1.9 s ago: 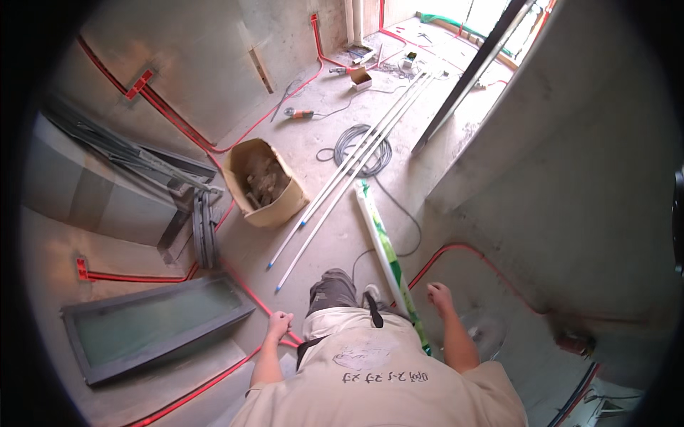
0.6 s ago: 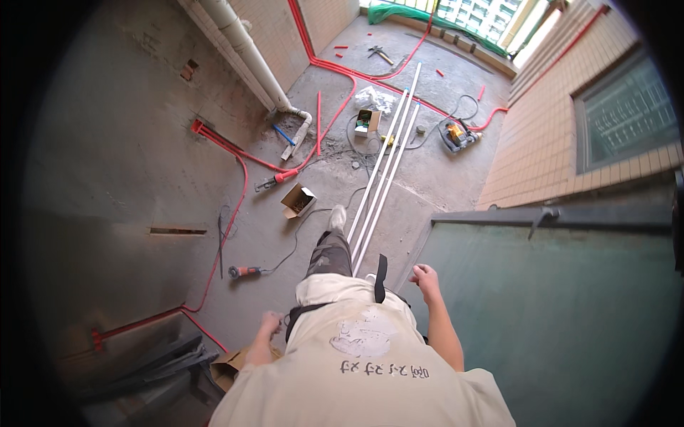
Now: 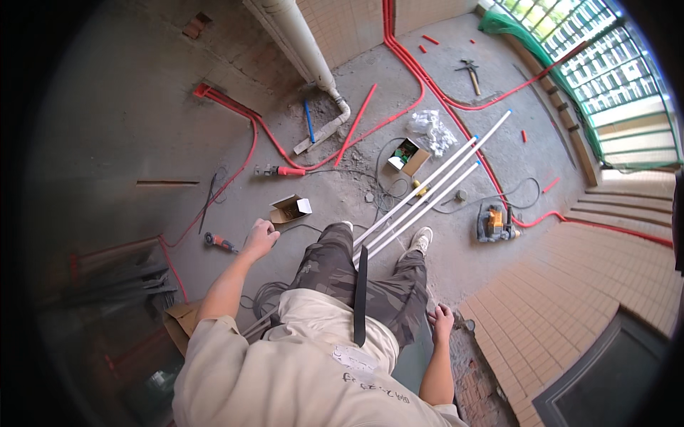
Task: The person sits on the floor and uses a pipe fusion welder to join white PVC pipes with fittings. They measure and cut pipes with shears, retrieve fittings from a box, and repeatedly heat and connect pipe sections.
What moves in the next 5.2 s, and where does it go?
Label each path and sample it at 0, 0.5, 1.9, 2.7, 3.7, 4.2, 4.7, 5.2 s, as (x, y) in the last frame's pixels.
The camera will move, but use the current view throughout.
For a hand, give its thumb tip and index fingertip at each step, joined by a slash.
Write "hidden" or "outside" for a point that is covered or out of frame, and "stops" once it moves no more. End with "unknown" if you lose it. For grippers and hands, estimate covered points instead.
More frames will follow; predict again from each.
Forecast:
red-handled pipe fusion welder: (281, 171) (281, 171) (474, 161) (548, 136) (499, 167) (499, 164) (494, 162) (502, 163)
longer red conduit offcut: (524, 137) (524, 137) (524, 137) (524, 137) (524, 137) (524, 137) (524, 140) (500, 115)
left hand: (277, 235)/(272, 234) (300, 197)/(296, 201) (477, 170)/(476, 159) (542, 139)/(538, 129) (500, 178)/(497, 177) (497, 176)/(494, 174) stops
right hand: (438, 307)/(438, 303) (429, 341)/(424, 338) (470, 321)/(466, 322) (569, 228)/(567, 231) (546, 128)/(548, 128) (537, 126)/(539, 125) (520, 147)/(517, 140) (495, 110)/(494, 112)

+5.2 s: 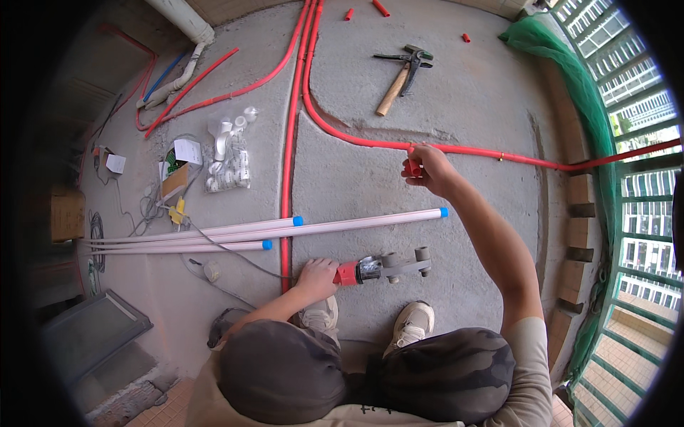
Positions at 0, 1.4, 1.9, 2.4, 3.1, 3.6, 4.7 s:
red-handled pipe fusion welder: (369, 269) (410, 255) (392, 243) (390, 250) (417, 219) (475, 247) (414, 245)
open cardboard box of green fittings: (178, 165) (178, 165) (178, 165) (182, 156) (183, 129) stops
longer red conduit offcut: (413, 168) (370, 52) stops
yellow power socket with grey cord: (177, 212) (177, 212) (177, 212) (177, 212) (179, 216) (192, 235) (205, 207)
left hand: (337, 282)/(335, 271) (186, 194)/(164, 185) (209, 205)/(216, 217) (195, 150)/(189, 164) (230, 260)/(232, 251) (302, 295)/(295, 286) (270, 254)/(268, 232)
right hand: (412, 154)/(409, 157) (371, 286)/(373, 261) (367, 286)/(369, 264) (367, 291)/(366, 271) (393, 256)/(395, 240) (455, 281)/(459, 275) (389, 284)/(400, 275)

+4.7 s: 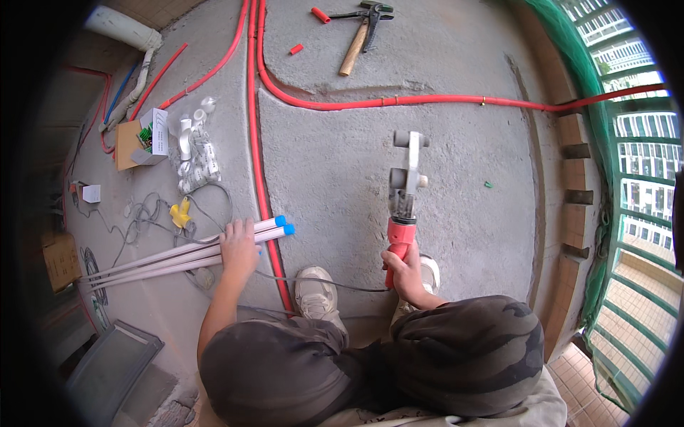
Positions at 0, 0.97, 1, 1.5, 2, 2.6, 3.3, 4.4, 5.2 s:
red-handled pipe fusion welder: (403, 208) (362, 208) (360, 208) (357, 211) (363, 220) (340, 211) stops
bunch of long white pipes with blue caps: (187, 256) (189, 259) (188, 260) (190, 263) (210, 276) (162, 264) (169, 263) stops
left hand: (256, 246)/(249, 224) (275, 239)/(269, 240) (273, 244)/(267, 245) (253, 260)/(249, 257) (346, 235)/(328, 236) (286, 241)/(283, 242) (265, 237)/(261, 238) (285, 62)/(310, 66) (311, 90)/(315, 90)
right hand: (384, 253)/(394, 242) (348, 253)/(361, 235) (346, 253)/(359, 234) (352, 266)/(355, 247) (364, 264)/(367, 250) (452, 260)/(444, 254) (360, 269)/(356, 264) (344, 51)/(352, 20) (298, 112)/(289, 67)

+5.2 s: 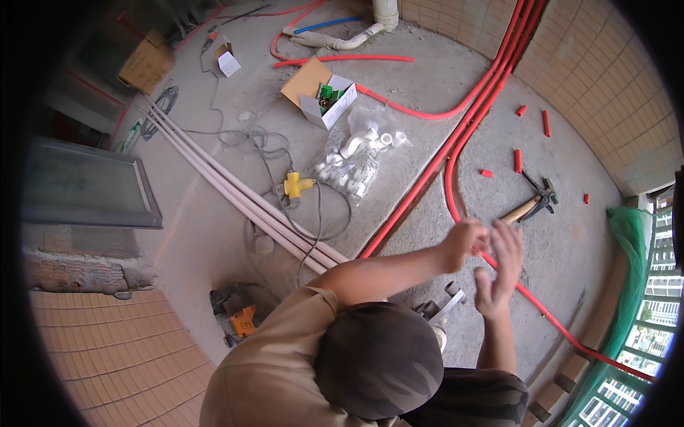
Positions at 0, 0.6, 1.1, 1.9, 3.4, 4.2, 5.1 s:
red-handled pipe fusion welder: (433, 312) (433, 312) (433, 312) (433, 312) (433, 312) (413, 324) (474, 256)
white curved bypass pipe fitting: (358, 142) (358, 142) (401, 171) (451, 215) (356, 159) (362, 167) (362, 167)
left hand: (478, 226)/(480, 229) (347, 145)/(349, 128) (404, 170)/(403, 153) (445, 197)/(477, 237) (347, 162)/(335, 146) (372, 358)/(381, 351) (399, 288)/(404, 280)
right hand: (489, 275)/(505, 235) (527, 305)/(523, 299) (504, 302)/(506, 296) (490, 304)/(488, 303) (490, 315)/(496, 302) (450, 345)/(448, 342) (472, 293)/(472, 290)

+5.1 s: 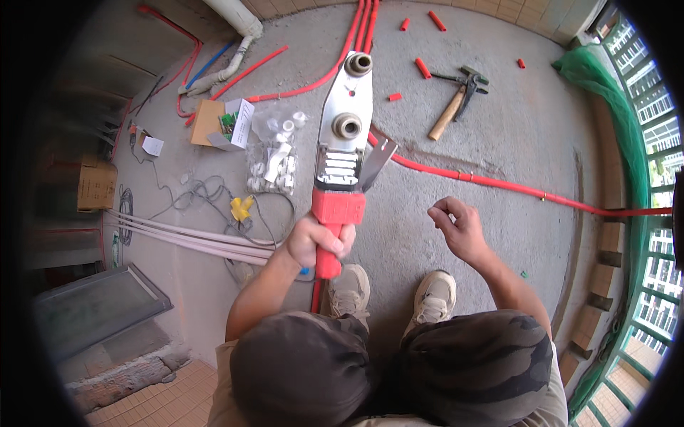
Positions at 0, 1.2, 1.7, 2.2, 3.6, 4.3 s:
red-handled pipe fusion welder: (341, 176) (361, 176) (360, 178) (369, 179) (364, 190) (369, 187)
left hand: (332, 247)/(337, 237) (360, 248)/(358, 231) (360, 244)/(352, 218) (354, 237)/(349, 213) (362, 264)/(363, 253) (362, 245)/(362, 227)
right hand: (433, 215)/(432, 212) (456, 217)/(464, 163) (423, 218)/(441, 207) (407, 206)/(466, 202) (427, 168)/(477, 177) (435, 178)/(456, 195)

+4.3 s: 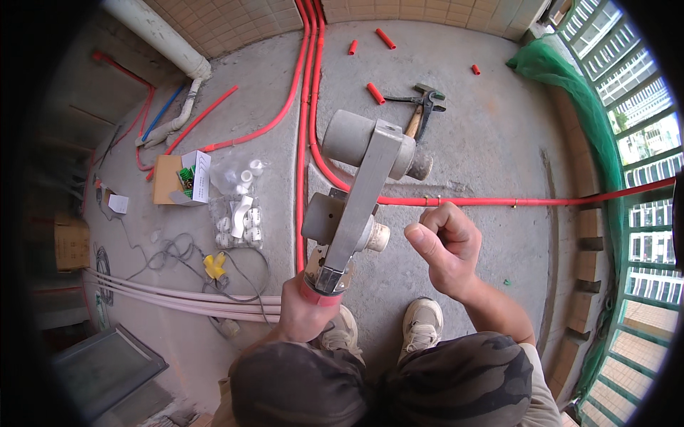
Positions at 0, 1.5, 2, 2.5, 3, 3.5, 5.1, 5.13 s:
red-handled pipe fusion welder: (340, 246) (383, 275) (387, 286) (382, 283) (382, 283) (382, 283) hidden hidden
bunch of long white pipes with blue caps: (182, 302) (182, 302) (182, 302) (187, 275) (183, 293) (194, 296) (81, 298) (81, 298)
left hand: (342, 297)/(339, 280) (386, 314)/(381, 314) (397, 321)/(388, 324) (322, 293)/(317, 293) (330, 305)/(330, 302) (328, 300)/(329, 294) outside (141, 426)/outside
right hand: (407, 230)/(430, 242) (404, 324)/(407, 321) (405, 316)/(407, 316) (429, 292)/(431, 291) (429, 242)/(429, 247) (437, 238)/(435, 239) (88, 296)/(108, 315) (79, 281)/(96, 295)

